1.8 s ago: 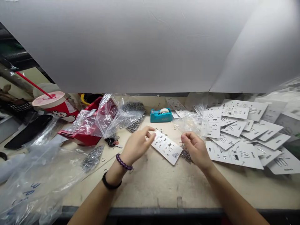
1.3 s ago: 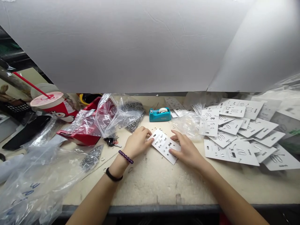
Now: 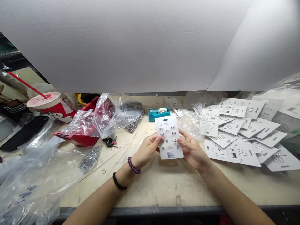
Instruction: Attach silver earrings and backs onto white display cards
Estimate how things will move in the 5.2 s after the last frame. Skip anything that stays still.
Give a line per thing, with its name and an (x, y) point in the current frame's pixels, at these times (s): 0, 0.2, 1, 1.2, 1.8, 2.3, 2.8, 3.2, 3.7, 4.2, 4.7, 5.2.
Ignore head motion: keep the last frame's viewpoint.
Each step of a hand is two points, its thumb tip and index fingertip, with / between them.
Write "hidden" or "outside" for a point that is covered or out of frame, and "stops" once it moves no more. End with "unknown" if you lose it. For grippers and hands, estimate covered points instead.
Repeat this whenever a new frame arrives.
white display card with silver earrings: (169, 137) (172, 133) (167, 132) (166, 132) (166, 134) (164, 133) (161, 134) (164, 132) (163, 133) (172, 136) (178, 132) (179, 131)
left hand: (165, 136)/(168, 140) (168, 138)/(167, 132) (171, 145)/(169, 134) (172, 146)/(169, 134) (169, 140)/(167, 133) (168, 137)/(164, 132) (169, 141)/(165, 133) (164, 135)/(163, 131) (165, 137)/(163, 132) (163, 141)/(169, 133) (172, 146)/(170, 145) (172, 145)/(166, 142)
right hand: (177, 138)/(175, 128) (181, 134)/(183, 127) (174, 138)/(173, 140) (174, 138)/(173, 140) (170, 140)/(171, 142) (171, 140)/(173, 131) (168, 144)/(170, 133) (172, 141)/(174, 131) (168, 144)/(168, 135) (170, 141)/(171, 135) (173, 138)/(173, 131) (174, 137)/(175, 130)

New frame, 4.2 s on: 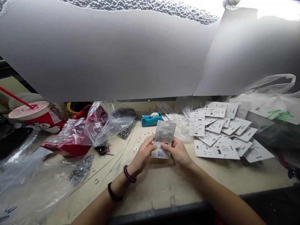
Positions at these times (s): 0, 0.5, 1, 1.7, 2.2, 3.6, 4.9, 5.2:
white display card with silver earrings: (164, 139) (169, 135) (170, 134) (170, 136) (169, 135) (151, 121) (158, 149) (159, 152)
left hand: (156, 145)/(161, 137) (164, 149)/(163, 148) (164, 147)/(158, 146) (166, 150)/(160, 149) (165, 148)/(158, 148) (150, 135)/(148, 132) (155, 144)/(152, 130) (154, 146)/(152, 133)
right hand: (162, 144)/(163, 138) (165, 141)/(165, 134) (166, 140)/(167, 134) (167, 140)/(168, 131) (166, 141)/(167, 133) (169, 146)/(170, 149) (163, 156)/(160, 148) (165, 157)/(162, 152)

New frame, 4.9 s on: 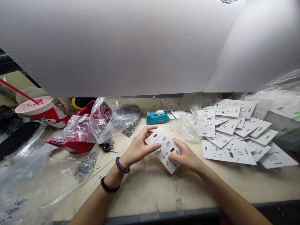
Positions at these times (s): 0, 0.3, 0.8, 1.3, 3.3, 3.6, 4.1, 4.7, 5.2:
white display card with silver earrings: (165, 149) (166, 152) (167, 153) (168, 155) (164, 172) stops
red-handled pliers: hidden hidden hidden hidden hidden hidden hidden (224, 170) (166, 159)
left hand: (162, 144)/(158, 129) (160, 146)/(158, 132) (160, 146)/(160, 145) (159, 146)/(159, 147) (139, 167)/(145, 164) (148, 160)/(150, 160) (152, 161)/(151, 162) stops
right hand: (169, 156)/(166, 148) (172, 157)/(169, 152) (173, 158)/(172, 154) (173, 159)/(171, 155) unknown

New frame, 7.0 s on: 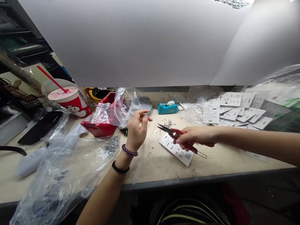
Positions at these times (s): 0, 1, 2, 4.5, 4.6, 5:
white display card with silver earrings: (177, 149) (177, 149) (179, 148) (187, 143) (189, 137) (184, 123)
red-handled pliers: (179, 136) (185, 135) (181, 137) (288, 140) stops
left hand: (149, 117)/(149, 111) (161, 131)/(161, 131) (168, 140)/(168, 141) (175, 138)/(172, 130) (179, 134)/(178, 125) (180, 119)/(177, 112)
right hand: (177, 143)/(180, 145) (190, 138)/(191, 134) (192, 134)/(189, 134) unknown

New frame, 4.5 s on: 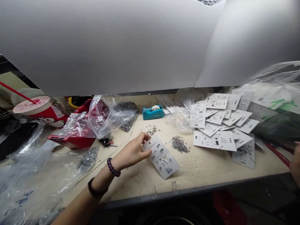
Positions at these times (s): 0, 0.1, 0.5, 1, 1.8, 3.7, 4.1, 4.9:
white display card with silver earrings: (161, 157) (160, 152) (156, 135) (161, 134) (161, 132) (161, 124) (163, 126) (166, 131)
red-handled pliers: (278, 154) (278, 154) (278, 154) (278, 154) (278, 154) hidden (270, 168) (180, 151)
left hand: (152, 150)/(151, 140) (154, 146)/(156, 135) (156, 129)/(155, 121) (160, 138)/(159, 131) (155, 137)/(157, 131) (161, 138)/(160, 135) (161, 141)/(161, 139) (162, 141)/(160, 146)

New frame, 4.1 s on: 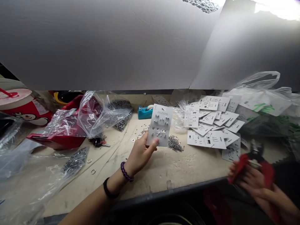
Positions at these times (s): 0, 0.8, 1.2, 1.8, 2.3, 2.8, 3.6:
white display card with silver earrings: (159, 126) (162, 131) (162, 132) (162, 133) (163, 135) stops
red-handled pliers: (254, 165) (176, 151) (178, 153) stops
left hand: (157, 140)/(157, 139) (158, 141)/(156, 146) (159, 142)/(156, 149) stops
right hand: (234, 178)/(222, 160) (183, 164)/(180, 147) (184, 166)/(181, 150) (183, 167)/(181, 152) (185, 168)/(182, 152) (187, 166)/(183, 156) (185, 165)/(183, 153)

